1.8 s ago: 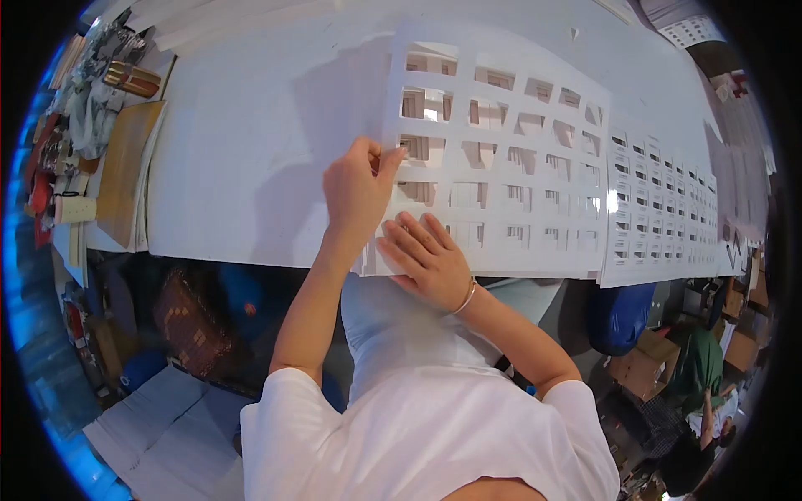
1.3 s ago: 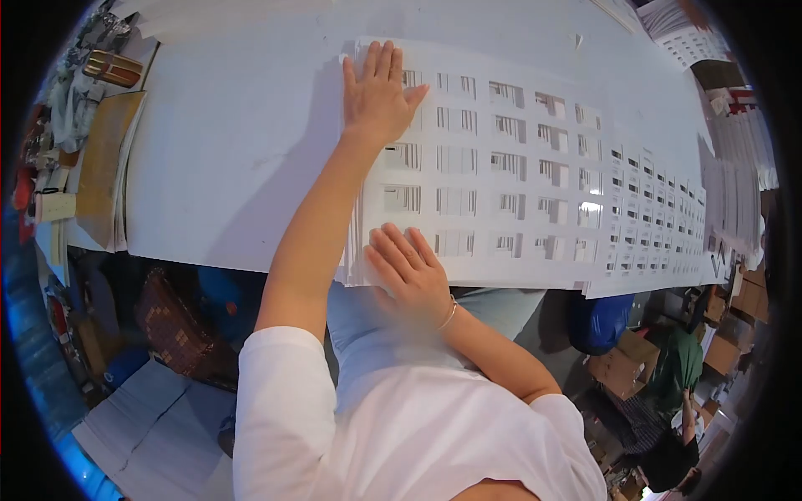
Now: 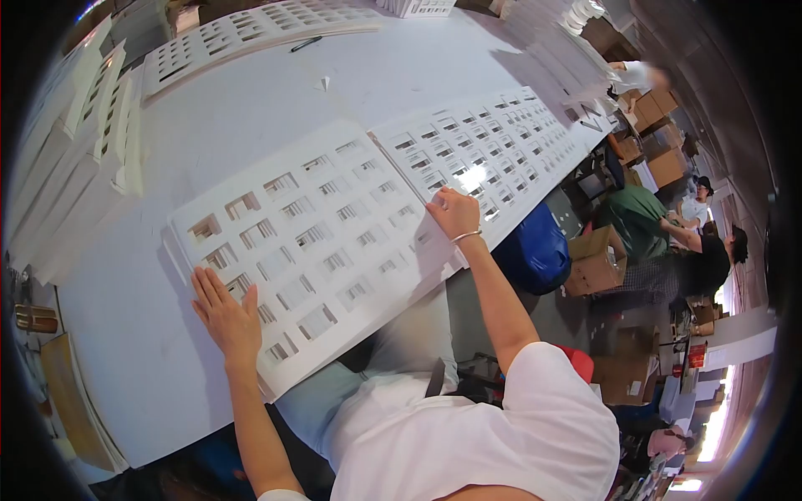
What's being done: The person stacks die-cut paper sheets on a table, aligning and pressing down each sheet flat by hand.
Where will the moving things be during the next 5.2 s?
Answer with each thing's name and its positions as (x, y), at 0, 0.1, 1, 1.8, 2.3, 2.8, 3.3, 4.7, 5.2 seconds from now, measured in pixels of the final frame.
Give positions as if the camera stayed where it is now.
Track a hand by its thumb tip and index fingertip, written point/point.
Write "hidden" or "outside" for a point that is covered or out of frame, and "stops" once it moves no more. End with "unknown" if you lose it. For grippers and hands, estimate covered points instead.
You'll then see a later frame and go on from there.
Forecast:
white die-cut paper sheet: (461, 163) (460, 164) (332, 224) (317, 229) (310, 233) (319, 237) (321, 251) stops
white die-cut paper sheet: hidden hidden (470, 168) (470, 168) (470, 168) (470, 168) (470, 168) (448, 123) (357, 234)
left hand: (249, 288)/(206, 270) (249, 288)/(205, 271) (237, 295)/(207, 270) (224, 284)/(212, 290) (221, 287)/(202, 291) (216, 221)/(182, 203) (249, 282)/(209, 263) (254, 292)/(214, 268) (249, 295)/(217, 270)
right hand: (428, 206)/(439, 201) (431, 204)/(439, 205) (431, 167)/(442, 179) (404, 186)/(414, 177) (286, 388)/(253, 364) (282, 393)/(256, 360) (282, 390)/(261, 362) (481, 139)/(486, 156) (433, 175)/(439, 189)

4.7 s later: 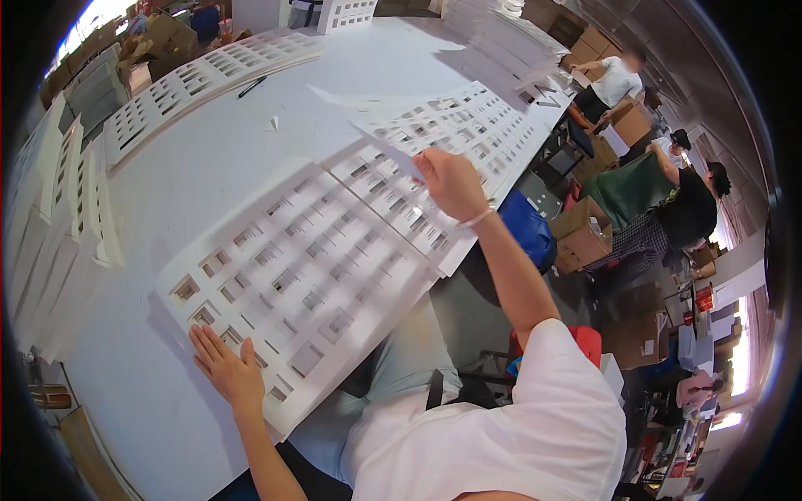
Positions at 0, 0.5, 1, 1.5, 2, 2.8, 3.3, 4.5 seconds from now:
white die-cut paper sheet: (395, 140) (333, 264) (334, 252) (343, 246) (298, 270) (288, 284) (280, 288) (286, 289)
left hand: (243, 341)/(202, 326) (238, 345)/(204, 327) (239, 345)/(209, 329) (239, 346)/(209, 331) (210, 361)/(207, 353) (205, 346)/(214, 363) (192, 333)/(169, 329) unknown
right hand: (421, 153)/(430, 168) (390, 195)/(399, 207) (393, 173)/(407, 172) (411, 130)/(418, 143) (363, 191)/(379, 208) (300, 365)/(272, 344) (302, 422)/(266, 411) (356, 270)/(352, 260)

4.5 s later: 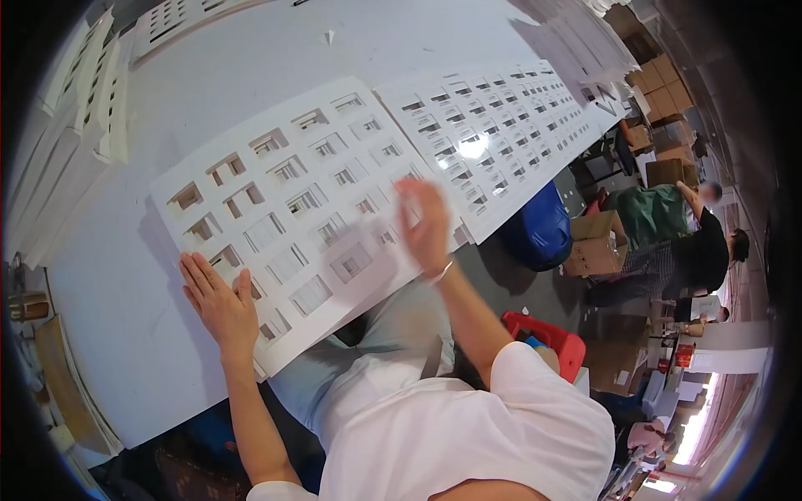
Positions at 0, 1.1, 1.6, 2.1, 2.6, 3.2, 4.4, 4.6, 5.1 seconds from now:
white die-cut paper sheet: (466, 148) (466, 148) (482, 136) (482, 134) (485, 84) (372, 175) (363, 131) (302, 197) (294, 207)
right hand: (396, 208)/(395, 196) (436, 180)/(455, 166) (440, 176)/(451, 173) (445, 173)/(454, 175) (521, 99)/(515, 112) (463, 126)/(474, 133) (513, 81)/(509, 83) (412, 125)/(426, 143) (388, 155)/(401, 135)

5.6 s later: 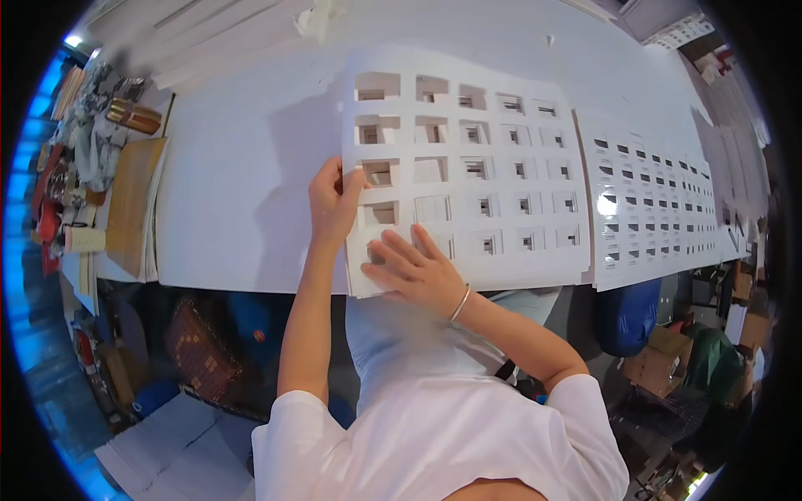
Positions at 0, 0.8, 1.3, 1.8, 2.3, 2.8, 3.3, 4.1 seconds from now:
left hand: (358, 168)/(359, 165) (404, 128)/(365, 91) unknown
right hand: (387, 298)/(366, 268) (383, 313)/(381, 286) unknown

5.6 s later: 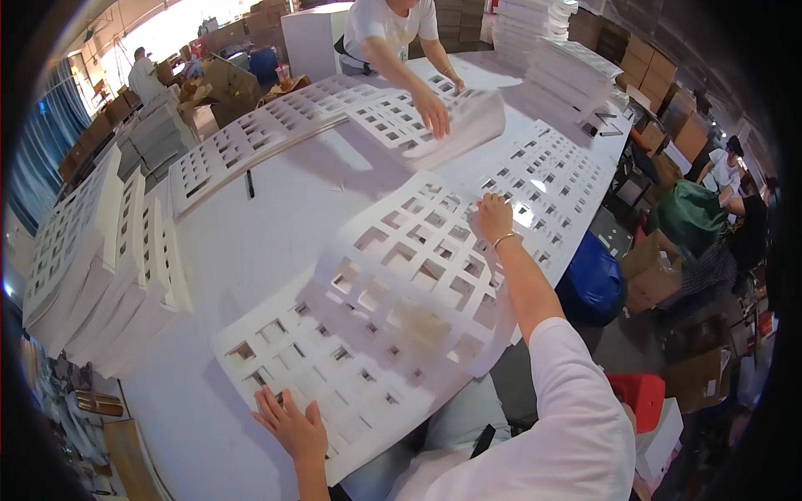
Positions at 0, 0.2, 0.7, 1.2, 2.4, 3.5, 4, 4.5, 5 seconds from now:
white die-cut paper sheet: (414, 266) (415, 271) (413, 271) (418, 263) (347, 338) (310, 382) (325, 370) stops
white die-cut paper sheet: (529, 215) (529, 215) (529, 215) (529, 215) (529, 215) (529, 215) (529, 215) (529, 215) (479, 228)
left hand: (310, 407)/(285, 395) (311, 406)/(287, 393) (311, 407)/(286, 392) (311, 407)/(286, 394) (256, 417)/(261, 416) (251, 350)/(219, 337) (288, 402)/(248, 392) (296, 411)/(253, 401) (295, 412)/(253, 403)
right hand: (479, 204)/(487, 203) (477, 201)/(487, 200) (469, 205)/(488, 197) (476, 172)/(488, 173) (414, 287)/(431, 282) (335, 476)/(305, 466) (339, 477)/(312, 464) (442, 298)/(444, 282) (457, 293)/(458, 283)

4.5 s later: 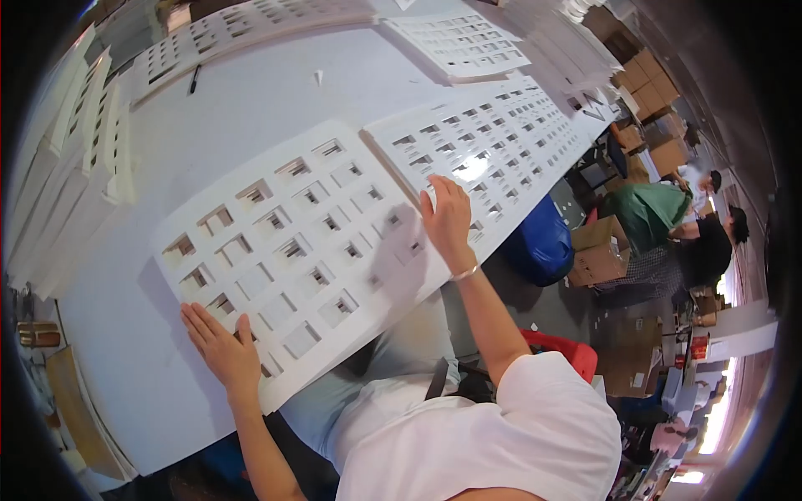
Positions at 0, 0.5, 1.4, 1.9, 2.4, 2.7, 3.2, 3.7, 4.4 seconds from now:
white die-cut paper sheet: (451, 157) (454, 155) (407, 182) (389, 160) (385, 187) (430, 127) (269, 238) (279, 252) (280, 264)
left hand: (239, 316)/(192, 304) (239, 318)/(191, 305) (240, 320)/(191, 307) (240, 320)/(193, 302) (244, 320)/(196, 302) (242, 318)/(193, 305) (178, 345)/(197, 329) (177, 337)/(215, 334) (167, 356)/(216, 335)
right hand: (418, 200)/(423, 183) (428, 203)/(431, 192) (482, 107)/(491, 121) (469, 116)/(479, 120) (476, 106)/(487, 114) (544, 59)/(534, 62) (392, 159)/(398, 180) (396, 169)/(395, 186) (396, 175)/(395, 192)

